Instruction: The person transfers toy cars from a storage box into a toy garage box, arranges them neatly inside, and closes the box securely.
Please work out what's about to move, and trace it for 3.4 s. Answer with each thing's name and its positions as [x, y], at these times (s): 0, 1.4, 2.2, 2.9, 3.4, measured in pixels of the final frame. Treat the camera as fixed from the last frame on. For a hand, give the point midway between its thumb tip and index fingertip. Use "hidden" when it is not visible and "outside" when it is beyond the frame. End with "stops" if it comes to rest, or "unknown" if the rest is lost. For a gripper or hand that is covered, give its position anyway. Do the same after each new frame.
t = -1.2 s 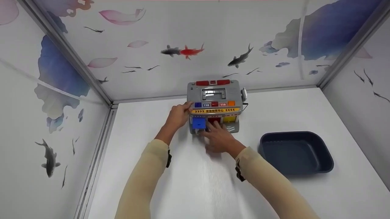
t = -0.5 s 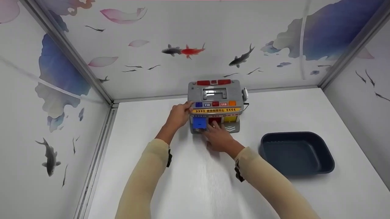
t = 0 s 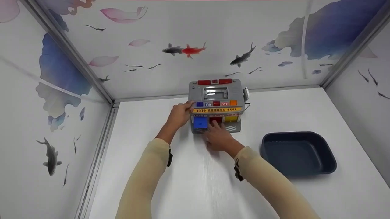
right hand: [208, 139] [212, 135] [201, 116] [203, 114] [202, 113]

